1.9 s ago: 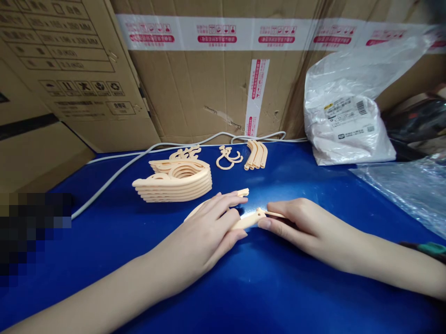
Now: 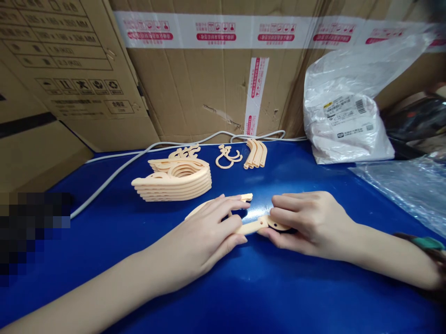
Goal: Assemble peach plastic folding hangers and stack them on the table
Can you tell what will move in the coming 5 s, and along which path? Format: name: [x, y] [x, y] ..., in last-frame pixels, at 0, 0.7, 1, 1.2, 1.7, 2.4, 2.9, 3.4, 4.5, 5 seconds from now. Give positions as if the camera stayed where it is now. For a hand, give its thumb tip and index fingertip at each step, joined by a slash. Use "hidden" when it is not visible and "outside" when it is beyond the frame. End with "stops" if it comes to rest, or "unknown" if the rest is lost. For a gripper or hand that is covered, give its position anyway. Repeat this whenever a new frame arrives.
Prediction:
peach plastic folding hanger: [247, 225] [248, 226] [248, 226] [248, 226] [248, 227] [245, 251] [243, 254] [241, 254] [236, 247] [232, 242]
left hand: [243, 237]/[244, 241] [244, 239]/[244, 239] [243, 238]/[244, 240] [243, 239]/[243, 241] [243, 239]/[240, 242] [232, 225]/[245, 214] [237, 223]/[245, 204] [237, 222]/[245, 202] [237, 213]/[242, 199] [233, 209]/[242, 202]
right hand: [265, 227]/[282, 231] [264, 227]/[283, 232] [264, 227]/[282, 232] [265, 228]/[281, 232] [265, 229]/[281, 232] [274, 270]/[301, 250] [276, 282]/[291, 248] [275, 255]/[274, 231] [269, 300]/[265, 274] [274, 265]/[260, 266]

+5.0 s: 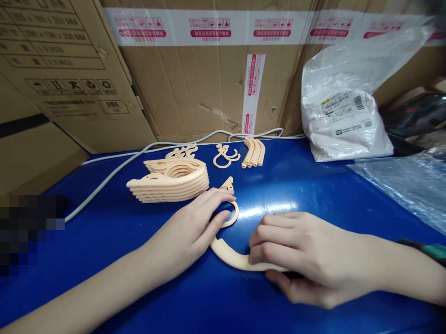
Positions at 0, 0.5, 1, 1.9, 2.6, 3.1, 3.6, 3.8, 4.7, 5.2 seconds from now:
peach plastic folding hanger: [229, 247] [230, 234] [235, 235] [236, 235] [256, 240] [248, 245] [245, 238] [238, 220] [243, 220] [245, 221]
left hand: [229, 212]/[239, 204] [222, 211]/[241, 204] [213, 223]/[242, 214] [217, 222]/[244, 215] [230, 250]/[247, 211] [240, 266]/[246, 200] [237, 264]/[245, 196] [226, 246]/[232, 174] [239, 258]/[240, 192] [239, 254]/[241, 195]
right hand: [273, 271]/[258, 272] [274, 253]/[254, 257] [273, 235]/[252, 238] [268, 226]/[255, 223] [264, 239]/[259, 223] [270, 278]/[250, 239] [280, 217]/[266, 193] [284, 183]/[271, 183] [269, 212]/[260, 190] [270, 214]/[261, 193]

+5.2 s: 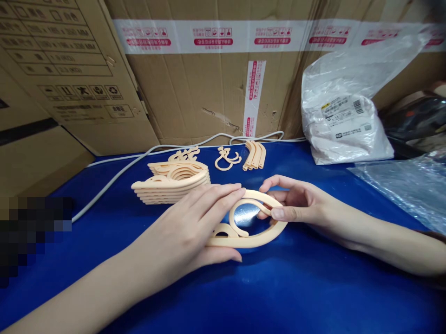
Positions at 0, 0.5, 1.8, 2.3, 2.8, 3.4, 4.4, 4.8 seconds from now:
peach plastic folding hanger: [245, 220] [197, 167] [172, 172] [169, 172] stops
left hand: [240, 251]/[242, 195] [200, 196]/[193, 129] [172, 180]/[173, 141] [155, 160]/[157, 154] [149, 160]/[155, 157] [146, 143]/[152, 139] unknown
right hand: [269, 213]/[261, 193] [268, 212]/[254, 196] [264, 240]/[245, 213] stops

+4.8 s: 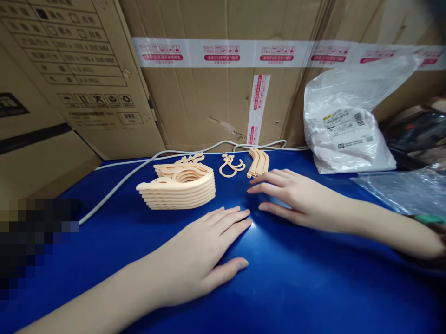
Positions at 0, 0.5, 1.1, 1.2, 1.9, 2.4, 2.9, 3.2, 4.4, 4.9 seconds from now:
bunch of peach plastic hooks: [190, 159] [186, 158] [208, 163] [217, 167] [220, 163] stops
peach plastic hanger hook: [227, 168] [227, 168] [227, 168] [227, 168] [227, 168] [227, 168] [227, 168] [227, 168] [232, 168] [229, 179]
left hand: [247, 265]/[253, 225] [245, 260]/[254, 221] [244, 260]/[252, 222] [245, 263]/[253, 225] [177, 187]/[177, 161] [184, 187]/[180, 164] [183, 188]/[180, 162] [185, 186]/[182, 153] [244, 261]/[251, 222] [244, 262]/[252, 224]
right hand: [260, 207]/[248, 195] [182, 166]/[173, 168] [202, 168]/[199, 171] [209, 167]/[205, 169] [262, 237]/[243, 219] [263, 236]/[244, 219] [263, 235]/[244, 219] [264, 234]/[245, 219] [235, 175]/[237, 173] [237, 187]/[238, 190]

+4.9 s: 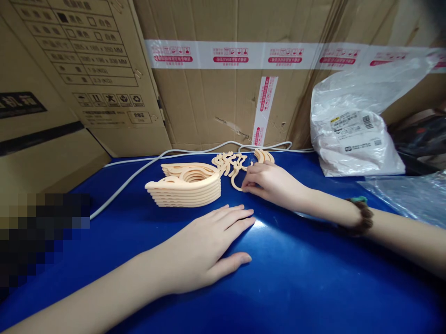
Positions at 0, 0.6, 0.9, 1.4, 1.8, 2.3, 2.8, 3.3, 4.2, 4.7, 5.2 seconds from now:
peach plastic hanger hook: [237, 179] [261, 219] [263, 220] [262, 223] [266, 223] [262, 223] [262, 224] [264, 240] [256, 278] [262, 247] [267, 235]
curved peach plastic hanger arm: [271, 159] [271, 159] [271, 159] [271, 159] [271, 159] [273, 164] [271, 167] [270, 191] [235, 244] [241, 232] [238, 230]
left hand: [252, 260]/[259, 224] [247, 244]/[265, 233] [248, 244]/[265, 234] [248, 244]/[264, 236] [248, 244]/[263, 236] [247, 246]/[260, 237] [248, 245]/[262, 237] [248, 254]/[261, 254] [228, 226]/[233, 241] [243, 236]/[253, 222] [243, 229]/[239, 233]
right hand: [244, 187]/[245, 190] [275, 232]/[275, 240] [275, 237]/[276, 242] [275, 237]/[275, 242] [277, 206]/[273, 210] [275, 165]/[263, 158] [277, 170]/[269, 170] [272, 206]/[269, 203] [250, 260]/[248, 260] [273, 229]/[261, 223] [273, 220]/[269, 221]

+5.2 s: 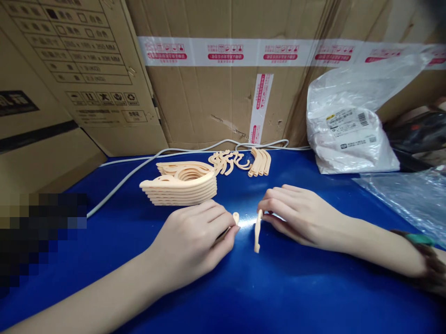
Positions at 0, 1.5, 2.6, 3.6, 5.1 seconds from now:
peach plastic hanger hook: [258, 232] [262, 196] stops
curved peach plastic hanger arm: [230, 227] [226, 225] [235, 229] [231, 222] [227, 217]
left hand: [235, 226]/[233, 230] [239, 231]/[233, 234] [236, 236]/[236, 241] [241, 227]/[244, 226] [236, 223]/[240, 219]
right hand: [265, 217]/[263, 218] [260, 207]/[262, 201] [260, 205]/[255, 190] [263, 205]/[257, 188] [261, 203]/[252, 175]

